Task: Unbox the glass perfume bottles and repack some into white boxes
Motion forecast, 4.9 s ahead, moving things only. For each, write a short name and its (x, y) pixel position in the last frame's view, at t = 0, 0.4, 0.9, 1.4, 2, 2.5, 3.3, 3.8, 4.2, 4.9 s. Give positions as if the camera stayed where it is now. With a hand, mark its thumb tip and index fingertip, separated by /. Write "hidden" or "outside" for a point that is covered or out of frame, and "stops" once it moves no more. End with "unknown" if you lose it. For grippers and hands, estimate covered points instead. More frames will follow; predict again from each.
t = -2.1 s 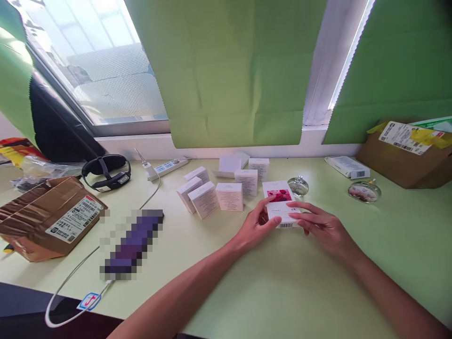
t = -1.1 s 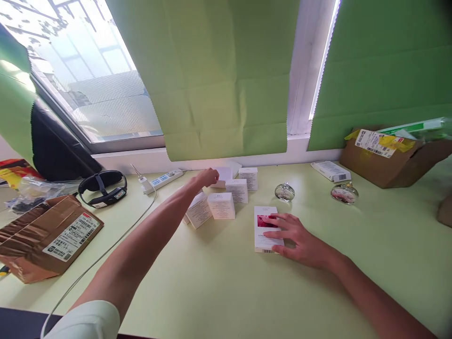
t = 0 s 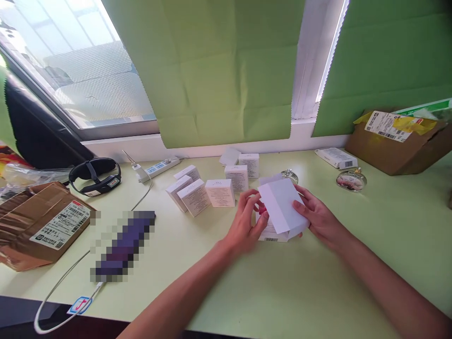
white perfume box with pink flower print: (273, 231) (273, 231) (273, 231) (273, 231) (273, 231) (270, 220) (266, 210) (269, 202) (273, 211) (266, 210)
white cardboard box liner: (283, 204) (278, 197) (274, 198) (274, 196) (277, 193) (297, 178) (301, 176) (320, 166) (312, 173) (306, 181)
left hand: (266, 214)/(267, 196) (270, 212)/(269, 193) (261, 207)/(269, 194) (263, 204)/(264, 192) (261, 202)/(265, 190) (269, 214)/(261, 202) (272, 228)/(266, 198) (260, 201)/(268, 194) (269, 217)/(273, 201) (266, 218)/(268, 189)
right hand: (294, 201)/(290, 184) (290, 208)/(289, 181) (288, 210)/(284, 188) (288, 208)/(287, 186) (289, 207)/(288, 185) (305, 191)/(302, 180) (309, 190)/(305, 177) (323, 184)/(318, 172) (311, 192)/(309, 182) (310, 198)/(310, 187)

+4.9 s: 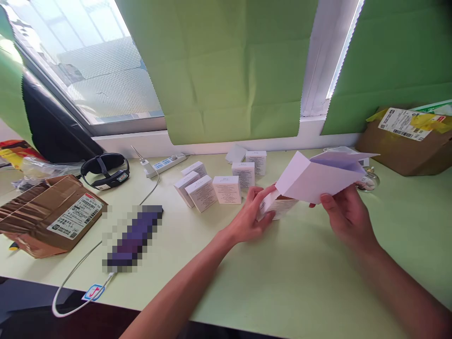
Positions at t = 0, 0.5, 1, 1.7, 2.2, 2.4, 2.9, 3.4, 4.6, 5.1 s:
white cardboard box liner: (319, 177) (287, 163) (256, 171) (266, 176) (269, 180) (269, 178) (277, 189) (277, 190) (276, 194) (274, 194)
left hand: (274, 215)/(276, 185) (269, 213)/(271, 190) (269, 206)/(264, 190) (265, 197)/(264, 186) (264, 199)/(266, 187) (264, 198)/(263, 186) (266, 201)/(264, 185) (266, 201)/(264, 186) (267, 200)/(267, 186) (266, 199)/(268, 188)
right hand: (322, 195)/(322, 185) (306, 177)/(294, 162) (277, 183)/(268, 167) (286, 190)/(278, 183) (287, 190)/(274, 180) (284, 183)/(271, 170) (291, 199)/(277, 187) (282, 182)/(286, 189) (281, 190)/(291, 202) (280, 198)/(288, 207)

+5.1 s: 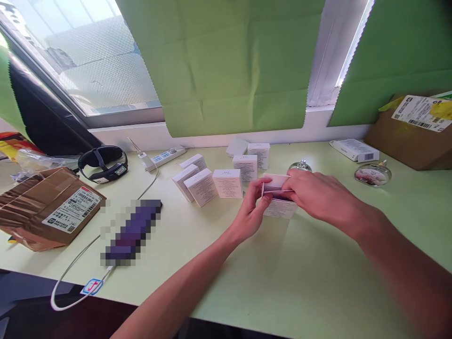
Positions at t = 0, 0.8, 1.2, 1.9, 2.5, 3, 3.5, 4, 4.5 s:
white perfume box with pink flower print: (280, 204) (277, 206) (277, 206) (278, 204) (279, 203) (279, 205) (280, 205) (279, 205) (283, 217)
left hand: (270, 194)/(272, 182) (263, 196)/(266, 183) (268, 193)/(265, 177) (268, 194)/(271, 185) (272, 198)/(276, 195) (270, 199)/(272, 188) (270, 199)/(270, 185) stops
right hand: (285, 193)/(293, 202) (281, 187)/(286, 194) (280, 181)/(286, 190) (283, 180)/(287, 183) (289, 189)/(280, 178) (284, 194)/(273, 172) (284, 186)/(269, 169) (346, 139)/(335, 133) (365, 179)/(371, 178)

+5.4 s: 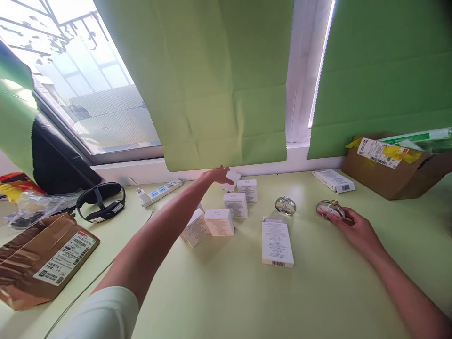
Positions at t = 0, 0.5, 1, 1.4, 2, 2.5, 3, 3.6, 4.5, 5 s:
folded white cardboard insert: (231, 179) (222, 176) (210, 186) stops
small white printed box: (247, 190) (247, 190) (247, 190) (247, 190) (247, 178) (236, 182) stops
small white printed box: (236, 204) (236, 204) (236, 204) (236, 204) (236, 204) (236, 204) (241, 200) (261, 192) stops
left hand: (235, 183)/(230, 169) (220, 186)/(219, 172) (206, 191)/(208, 178) (219, 187)/(224, 176) (246, 175)/(248, 170) (238, 181)/(239, 174) (243, 195)/(241, 193) (243, 209)/(242, 195) (224, 205)/(215, 204) (215, 226)/(217, 221)

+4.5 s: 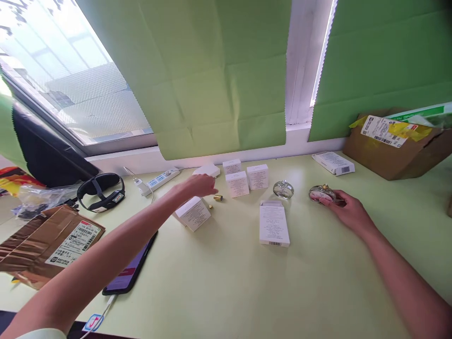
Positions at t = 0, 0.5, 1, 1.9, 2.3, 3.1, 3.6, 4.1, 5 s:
round glass perfume bottle with pink pattern: (323, 195) (325, 194) (274, 211) (250, 230) stops
tiny gold spray nozzle: (211, 207) hidden hidden (237, 222) (240, 221) (249, 206) (255, 197) (260, 193) (244, 214)
left hand: (221, 192)/(212, 191) (213, 212)/(215, 207) (228, 203)/(226, 205) (234, 227)/(238, 221) (237, 226)/(239, 221) (246, 220)/(249, 218) (227, 209)/(229, 205) (236, 218)/(240, 214) (243, 216)/(246, 212)
right hand: (322, 199)/(324, 194) (323, 199)/(324, 194) (278, 218)/(273, 209) (249, 235)/(249, 229) (253, 234)/(251, 216) (248, 221)/(243, 219) (276, 193)/(274, 192) (261, 197)/(258, 194) (248, 218)/(242, 204)

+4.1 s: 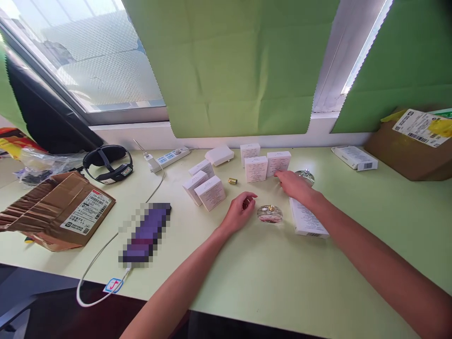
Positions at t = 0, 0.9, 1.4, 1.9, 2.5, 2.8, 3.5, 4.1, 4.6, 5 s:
round glass perfume bottle with pink pattern: (269, 214) (269, 214) (269, 214) (268, 214) (271, 213) (271, 212) (271, 210) (279, 206) (281, 203) (282, 204)
tiny gold spray nozzle: (277, 180) (272, 197) (271, 198) (271, 204) (274, 204) (274, 204) (274, 204) (280, 200) (281, 196) (283, 197)
left hand: (255, 201)/(258, 198) (272, 198)/(272, 195) (272, 203)/(271, 197) (272, 219)/(273, 203) (275, 217)/(274, 204) (275, 217)/(275, 203) (272, 216)/(271, 194) (275, 211)/(281, 193) (278, 207)/(284, 189) (278, 208)/(285, 191)
right hand: (277, 184)/(274, 180) (279, 200)/(273, 186) (275, 203)/(272, 196) (275, 207)/(275, 202) (280, 207)/(275, 204) (280, 207)/(274, 204) (279, 214)/(274, 202) (285, 206)/(278, 198) (287, 203)/(281, 195) (288, 203)/(281, 196)

